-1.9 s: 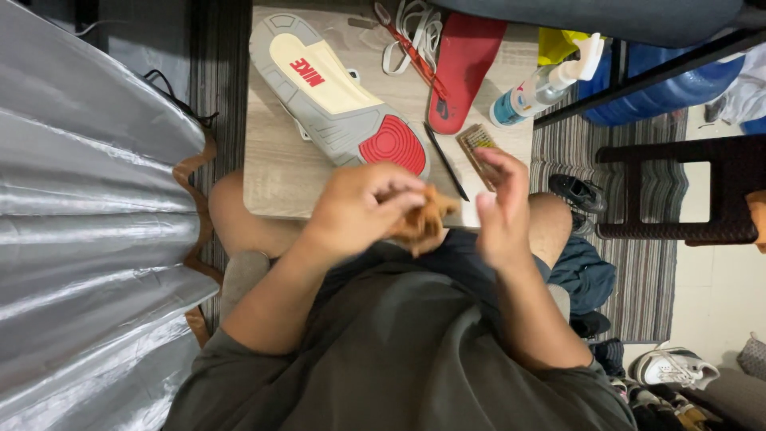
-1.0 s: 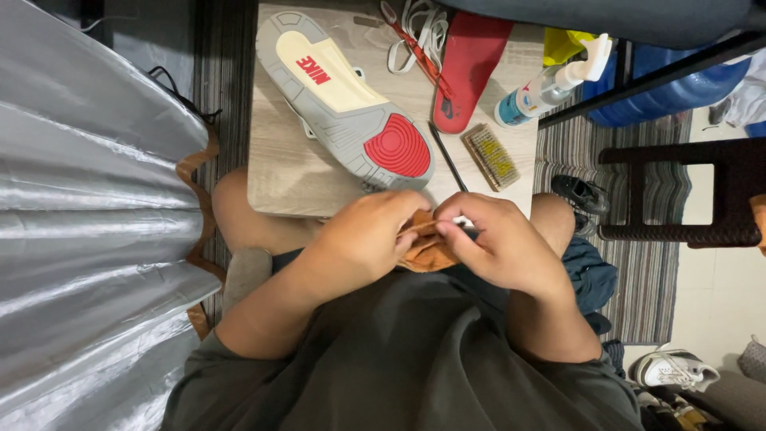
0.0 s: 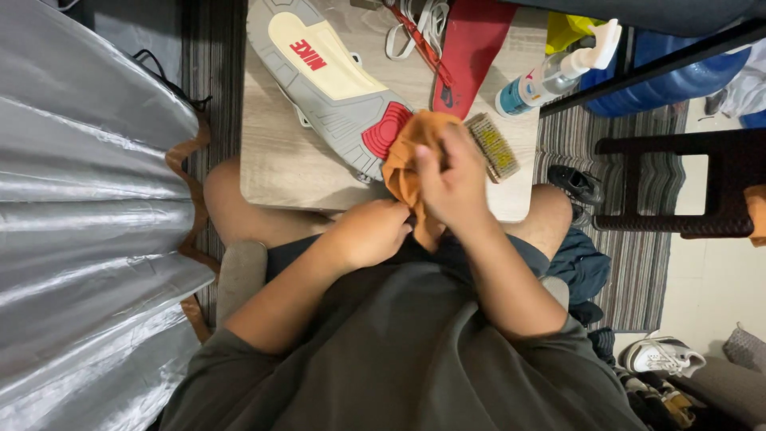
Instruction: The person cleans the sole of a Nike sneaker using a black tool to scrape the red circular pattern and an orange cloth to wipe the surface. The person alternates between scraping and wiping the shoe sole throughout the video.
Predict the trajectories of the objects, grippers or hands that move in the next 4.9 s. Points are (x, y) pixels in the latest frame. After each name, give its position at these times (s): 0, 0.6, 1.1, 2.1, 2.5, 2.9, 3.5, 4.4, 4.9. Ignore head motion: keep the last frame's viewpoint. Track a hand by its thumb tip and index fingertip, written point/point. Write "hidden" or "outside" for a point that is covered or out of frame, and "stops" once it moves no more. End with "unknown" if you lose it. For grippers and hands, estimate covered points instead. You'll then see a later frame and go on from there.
orange cloth: (416, 168) (401, 167) (402, 157) (431, 144) (434, 158) (426, 159) (419, 178) (408, 170) (413, 176)
left hand: (411, 227)/(404, 226) (381, 69)/(374, 65) (385, 67)/(366, 77) (385, 64)/(367, 70) stops
right hand: (420, 144)/(427, 144) (383, 148)/(388, 134) (383, 130)/(393, 127) (389, 124)/(400, 125) (395, 130)/(410, 134) (397, 131)/(403, 123) (383, 134)/(387, 129) (401, 137)/(396, 125) (394, 137)/(382, 132)

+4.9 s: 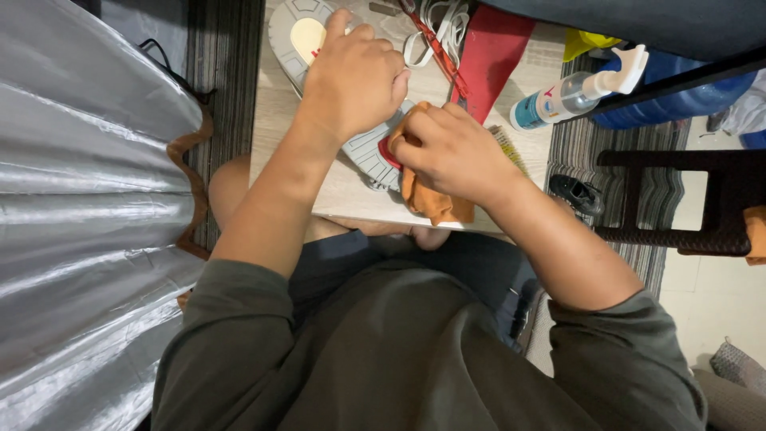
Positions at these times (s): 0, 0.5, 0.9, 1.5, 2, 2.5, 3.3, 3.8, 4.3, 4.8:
orange cloth: (429, 189) (424, 165) (441, 151) (441, 152) (441, 154) (441, 157) (443, 154) (438, 150) (437, 177) (448, 163)
right hand: (411, 148)/(400, 143) (414, 173)/(405, 153) (411, 182)/(406, 158) (402, 175)/(403, 149) (391, 172)/(391, 144) (388, 176)/(406, 138) (397, 182)/(403, 146) (426, 174)/(416, 151) (446, 162)/(426, 145) (476, 129)/(456, 119)

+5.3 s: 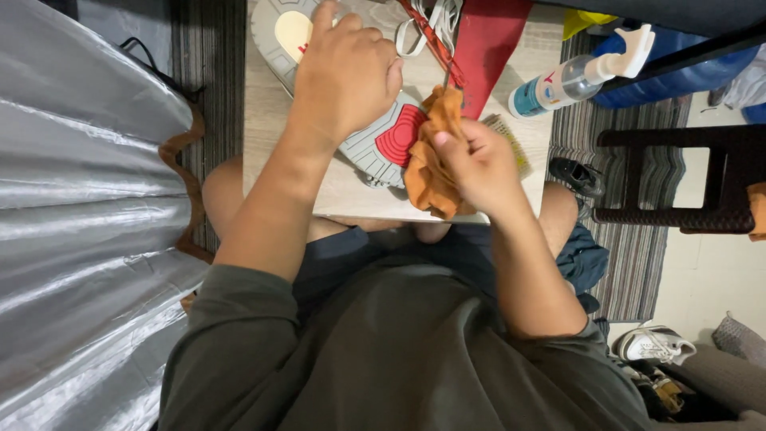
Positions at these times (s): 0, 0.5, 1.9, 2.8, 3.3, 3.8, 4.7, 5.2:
orange cloth: (436, 158) (434, 116) (447, 138) (433, 138) (423, 161) (435, 135) (442, 142) (439, 142)
right hand: (441, 135)/(441, 151) (406, 139)/(420, 147) (400, 159)/(420, 160) (424, 163)/(428, 171) (437, 143)/(424, 145) (408, 145)/(409, 141) (387, 141)/(392, 134) (381, 142)/(394, 139)

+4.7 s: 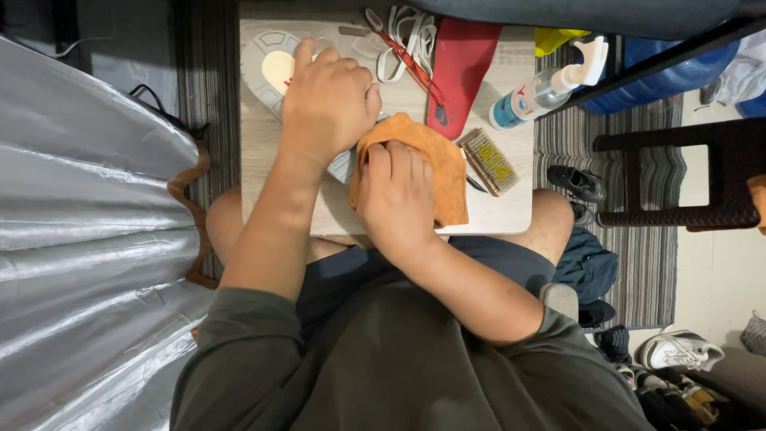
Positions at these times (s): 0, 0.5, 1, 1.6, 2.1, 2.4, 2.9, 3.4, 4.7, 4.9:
orange cloth: (421, 158) (420, 158) (422, 158) (418, 159) (418, 165) (403, 156) (429, 185) (455, 212) (402, 180) (399, 174)
right hand: (370, 161)/(374, 154) (366, 163)/(378, 158) (361, 165)/(382, 159) (404, 185)/(416, 183) (370, 223)/(371, 192) (365, 186)/(373, 143) (428, 234)/(416, 230) (484, 209)/(483, 194) (375, 204)/(376, 181) (367, 189)/(362, 160)

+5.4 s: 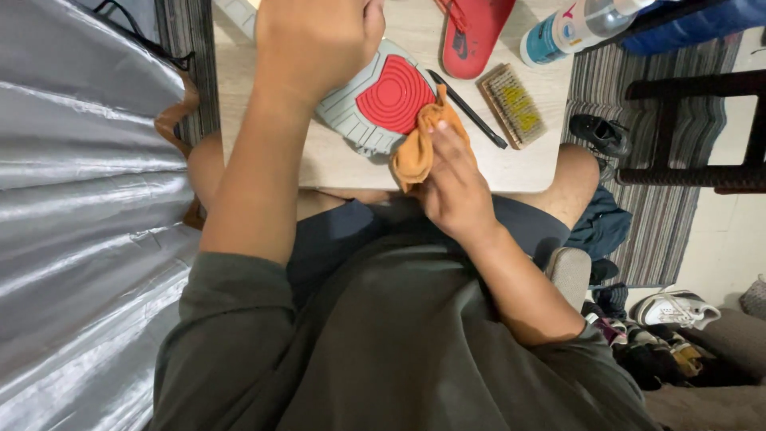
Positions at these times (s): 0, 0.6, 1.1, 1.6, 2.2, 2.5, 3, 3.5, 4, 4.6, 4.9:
orange cloth: (425, 144) (427, 208) (268, 182) (287, 85) (228, 120) (224, 120) stops
black scraping tool: (468, 109) (468, 109) (445, 92) (471, 149) (445, 89) (455, 75) (446, 84) (465, 52) (438, 88) (459, 68) (443, 80)
left hand: outside/(354, 14) (433, 287)/(408, 152) (289, 182)/(277, 184) (358, 46)/(324, 14) (373, 41)/(329, 6) (369, 33)/(331, 6) (366, 34)/(326, 7) (362, 47)/(330, 23) (362, 45)/(324, 30) (357, 49)/(325, 39) (364, 40)/(330, 30)
right hand: (430, 167)/(419, 140) (421, 249)/(416, 254) (456, 120)/(461, 94) (474, 164)/(469, 146) (416, 100)/(420, 95) (436, 75)/(429, 82) (422, 86)/(416, 88) (447, 57)/(444, 69) (413, 88)/(406, 99) (434, 73)/(432, 82) (419, 84)/(413, 94)

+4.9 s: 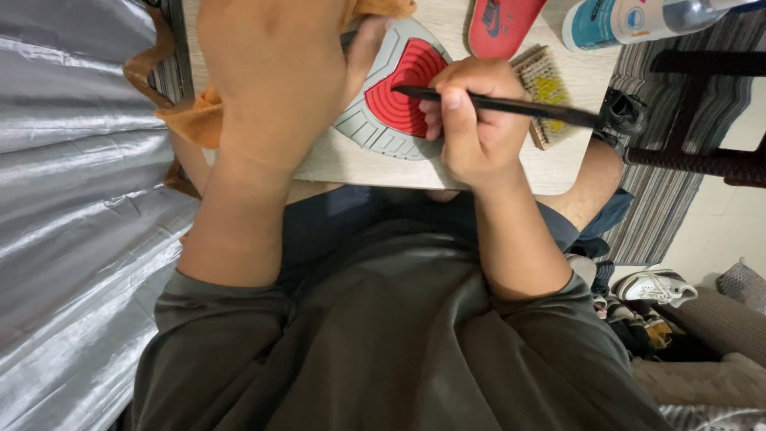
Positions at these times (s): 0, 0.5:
black scraping tool: (497, 104) (532, 85)
right hand: (455, 88)/(443, 94) (490, 72)/(479, 81)

